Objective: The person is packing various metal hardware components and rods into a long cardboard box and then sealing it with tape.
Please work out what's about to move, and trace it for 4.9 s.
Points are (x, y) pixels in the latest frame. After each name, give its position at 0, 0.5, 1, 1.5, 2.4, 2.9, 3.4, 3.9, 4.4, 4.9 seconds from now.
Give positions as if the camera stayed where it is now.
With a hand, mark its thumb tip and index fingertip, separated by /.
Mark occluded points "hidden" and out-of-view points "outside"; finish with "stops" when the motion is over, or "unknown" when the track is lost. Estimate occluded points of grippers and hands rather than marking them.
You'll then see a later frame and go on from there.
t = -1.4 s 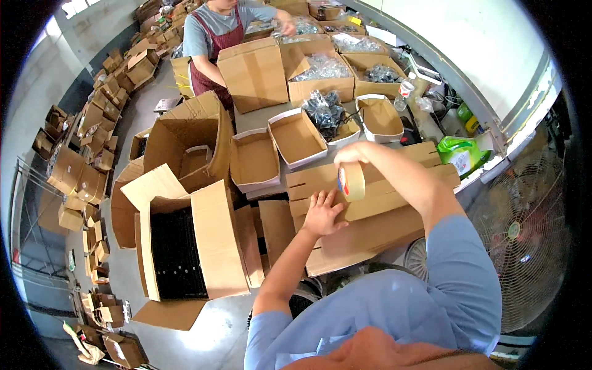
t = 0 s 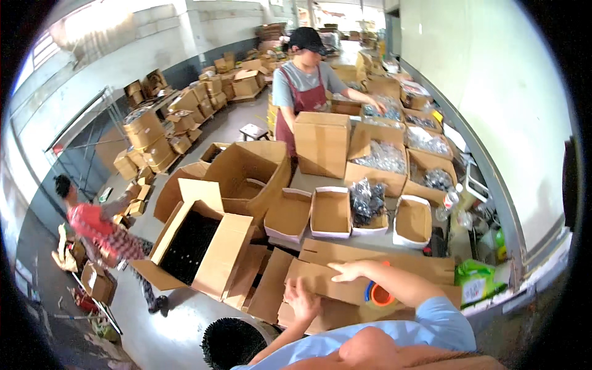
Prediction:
blue and orange tape dispenser: (379, 293) (379, 293) (379, 293) (379, 293) (379, 293) (335, 267) (307, 270) (340, 280) (374, 284) (425, 285)
long cardboard box: (363, 291) (345, 281) (350, 284) (349, 286) (349, 286) (354, 285) (346, 284) (359, 285) (370, 290) (376, 291)
left hand: (316, 295)/(300, 278) (314, 275)/(287, 271) (311, 275)/(299, 275) (312, 270)/(311, 274) (313, 271)/(305, 272) (313, 267)/(311, 273) (295, 262)/(304, 262) (305, 272)/(304, 274) (318, 274)/(306, 269) (381, 307)/(396, 278)
right hand: (332, 281)/(328, 264) (300, 271)/(292, 264) (300, 271)/(310, 269) (297, 262)/(308, 263) (322, 263)/(327, 252) (345, 289)/(355, 271) (325, 281)/(318, 264) (357, 288)/(346, 276) (388, 296)/(374, 285) (427, 292)/(427, 274)

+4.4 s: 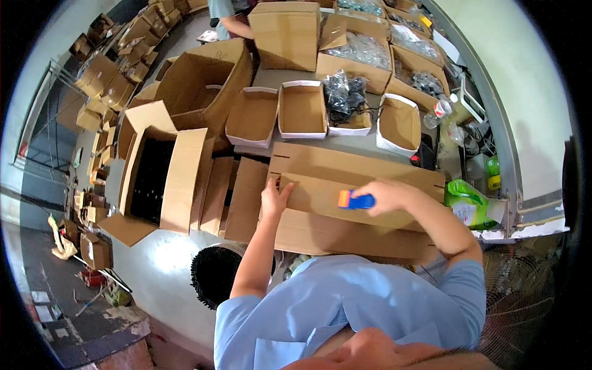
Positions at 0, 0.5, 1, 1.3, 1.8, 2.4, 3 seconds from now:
blue and orange tape dispenser: (357, 200) (416, 206) (385, 232) (385, 232) (385, 232) (372, 229) (421, 225)
long cardboard box: (352, 202) (358, 203) (367, 202) (370, 192) (364, 188) (354, 189) (349, 203)
left hand: (292, 184)/(278, 179) (365, 221)/(380, 190) (361, 210)/(370, 198) (401, 227)/(415, 214) (399, 225)/(400, 211) (404, 225)/(405, 223) (400, 220)/(401, 220)
right hand: (373, 214)/(357, 199) (416, 214)/(416, 191) (400, 230)/(417, 229) (403, 227)/(412, 228) (405, 229)/(405, 234) (389, 228)/(384, 224) (429, 226)/(430, 221)

